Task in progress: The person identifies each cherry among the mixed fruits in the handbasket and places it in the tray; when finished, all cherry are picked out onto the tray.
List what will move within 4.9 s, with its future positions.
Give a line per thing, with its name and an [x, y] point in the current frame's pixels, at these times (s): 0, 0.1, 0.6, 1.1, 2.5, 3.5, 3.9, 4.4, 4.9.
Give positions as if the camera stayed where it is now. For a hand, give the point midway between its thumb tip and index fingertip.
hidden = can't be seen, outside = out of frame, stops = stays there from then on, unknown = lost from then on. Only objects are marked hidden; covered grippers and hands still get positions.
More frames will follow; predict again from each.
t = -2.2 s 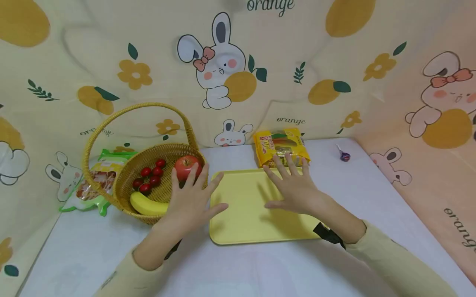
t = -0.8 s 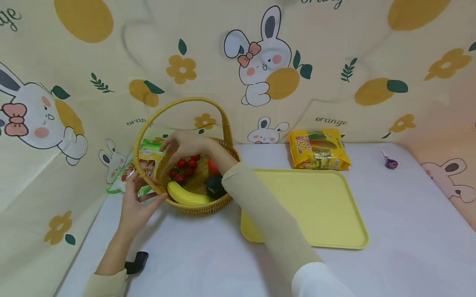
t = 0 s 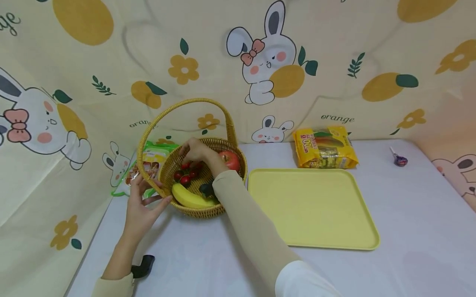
red cherry: [185, 167] [185, 166] [184, 168] [180, 165] [260, 176] stops
right hand: [185, 159] [186, 160] [187, 166] [183, 165] [264, 176] [216, 147] [172, 164] [180, 175] [183, 181]

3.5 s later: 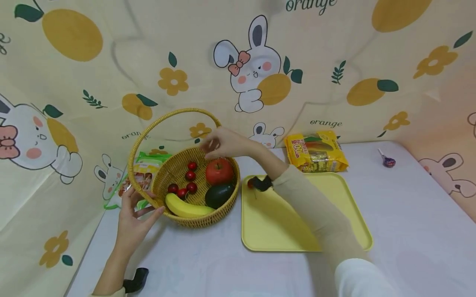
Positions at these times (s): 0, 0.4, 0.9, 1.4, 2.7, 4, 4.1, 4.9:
red cherry: [173, 189] [173, 189] [172, 189] [173, 188] [275, 179] [269, 183] stops
right hand: [207, 155] [164, 173] [173, 184] [176, 190] [277, 180] [272, 183] [272, 183] [210, 161]

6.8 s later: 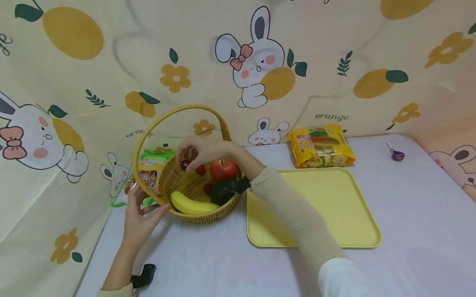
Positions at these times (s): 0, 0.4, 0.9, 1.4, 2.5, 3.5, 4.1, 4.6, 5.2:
red cherry: [184, 164] [272, 162] [297, 177] [295, 179] stops
red cherry: [197, 163] [197, 163] [197, 163] [197, 163] [197, 163] hidden [191, 168] [191, 158] [313, 165]
right hand: [188, 169] [272, 165] [299, 178] [297, 181] [189, 144] [192, 164] [193, 168] [194, 159] [313, 164]

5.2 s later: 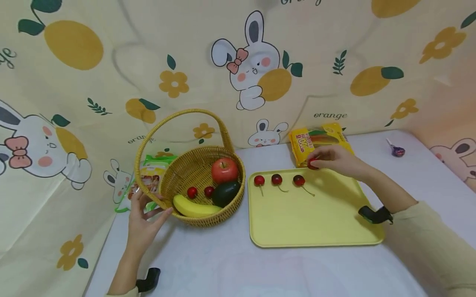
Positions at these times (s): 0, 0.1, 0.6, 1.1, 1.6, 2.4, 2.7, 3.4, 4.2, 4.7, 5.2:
red cherry: [312, 164] [320, 168] [322, 176] [325, 177] stops
red cherry: [192, 192] [192, 192] [192, 192] [192, 192] [192, 192] [192, 192] [192, 192] [191, 191] [180, 173] [250, 187] [271, 206]
right hand: [312, 163] [321, 168] [323, 178] [325, 180] [325, 179] [221, 167] [178, 172] [193, 192] [184, 175] [251, 190] [273, 209]

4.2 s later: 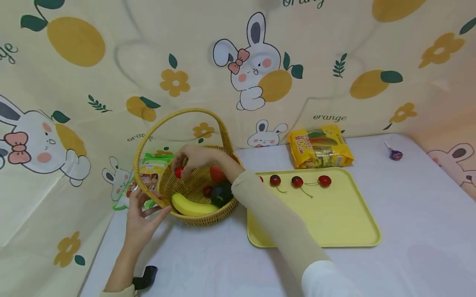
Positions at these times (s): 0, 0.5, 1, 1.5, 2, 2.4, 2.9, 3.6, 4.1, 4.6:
red cherry: [179, 172] [249, 187] [270, 206] [266, 203] [272, 203] stops
red cherry: [207, 191] [207, 191] [207, 191] [207, 191] [207, 191] [207, 191] [207, 191] [201, 194] [196, 196] [184, 178]
right hand: [183, 174] [250, 190] [272, 210] [266, 203] [210, 177] [193, 191] [196, 193] [198, 199] [196, 199] [187, 182]

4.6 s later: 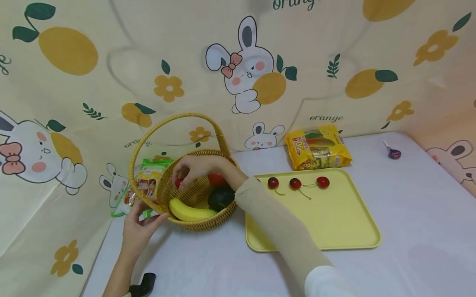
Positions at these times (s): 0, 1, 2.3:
red cherry: [179, 183] [295, 202] [296, 205]
right hand: [184, 187] [297, 206] [295, 207]

